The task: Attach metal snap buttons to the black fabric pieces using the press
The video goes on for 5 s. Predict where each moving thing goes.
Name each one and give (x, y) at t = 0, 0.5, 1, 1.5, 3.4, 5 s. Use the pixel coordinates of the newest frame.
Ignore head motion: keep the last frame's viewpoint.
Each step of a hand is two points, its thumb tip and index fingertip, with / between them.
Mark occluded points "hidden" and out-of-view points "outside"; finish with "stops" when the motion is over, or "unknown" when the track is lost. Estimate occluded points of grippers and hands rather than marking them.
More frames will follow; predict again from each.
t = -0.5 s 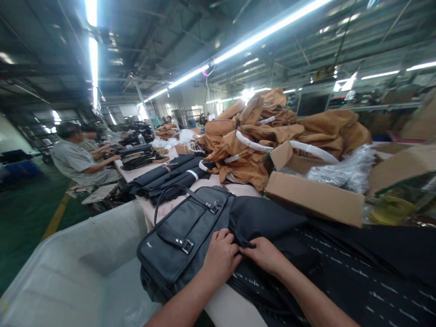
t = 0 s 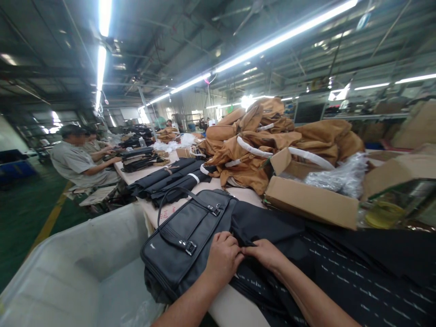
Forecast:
right hand: (243, 251)/(248, 256) (241, 252)/(245, 257) (237, 249)/(237, 250) (239, 253)/(240, 253) unknown

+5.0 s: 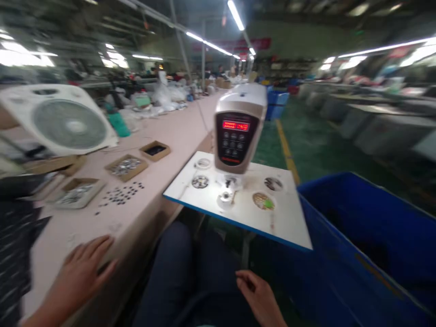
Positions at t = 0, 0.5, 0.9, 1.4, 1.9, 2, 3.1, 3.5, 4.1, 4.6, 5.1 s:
black printed lining fabric piece: (14, 250) (14, 250) outside (87, 291) (87, 277) (86, 281) (134, 257) (149, 262) (144, 271) (169, 283) (174, 255)

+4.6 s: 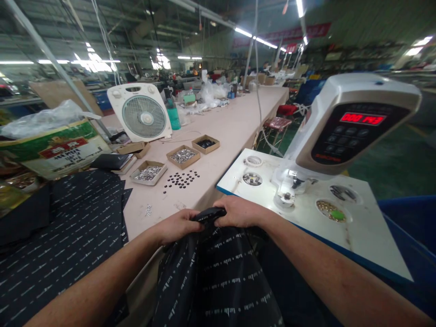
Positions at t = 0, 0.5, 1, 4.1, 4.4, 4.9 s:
black printed lining fabric piece: (215, 271) (202, 243) (204, 233) (210, 234) (217, 274) (236, 310)
left hand: (203, 230)/(207, 230) (206, 223)/(204, 221) (203, 230)/(205, 222) (212, 241)/(214, 232) (210, 252)/(217, 249) (223, 283)/(233, 279)
right hand: (217, 224)/(217, 222) (211, 210)/(209, 213) (204, 215)/(202, 211) unknown

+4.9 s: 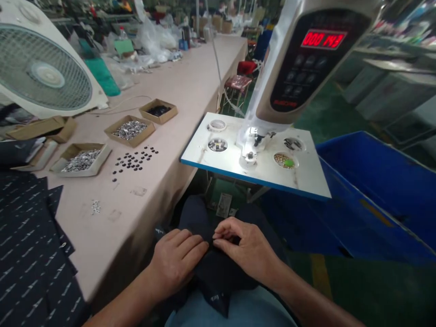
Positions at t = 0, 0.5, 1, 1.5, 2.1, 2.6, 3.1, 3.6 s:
black printed lining fabric piece: (213, 271) (229, 268) (227, 274) (219, 274) (215, 269) stops
left hand: (197, 253)/(208, 246) (211, 257)/(218, 251) (211, 257)/(218, 252) (205, 254)/(215, 251) (200, 251)/(206, 251) (212, 249)/(207, 244) (214, 247)/(206, 243) (215, 248)/(205, 249)
right hand: (217, 243)/(216, 239) (228, 244)/(225, 236) (222, 244)/(217, 235) (225, 250)/(212, 242) (224, 257)/(205, 234) (222, 242)/(206, 227) stops

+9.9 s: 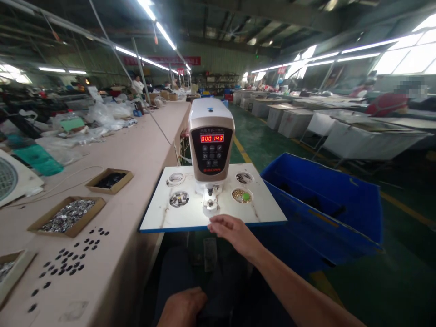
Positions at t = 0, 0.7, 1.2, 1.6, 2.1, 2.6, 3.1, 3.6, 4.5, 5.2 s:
black printed lining fabric piece: hidden (212, 286) (216, 243) (215, 236) (216, 225) (216, 226) (215, 225) (211, 225) (214, 222) (216, 224)
left hand: (207, 326)/(210, 319) (216, 251)/(210, 250) (216, 215)/(218, 217) (217, 209)/(218, 213) (213, 201)/(213, 204) (212, 200)/(211, 204) (212, 199)/(210, 204) (208, 199)/(204, 201) (207, 199)/(204, 197) (206, 200)/(210, 198)
right hand: (214, 225)/(211, 222) (218, 245)/(219, 248) (214, 214)/(212, 218) (215, 210)/(211, 213) (214, 200)/(213, 203) (214, 199)/(213, 201) (213, 195)/(215, 201) (214, 195)/(213, 196) (218, 199)/(213, 198) (215, 199)/(213, 200)

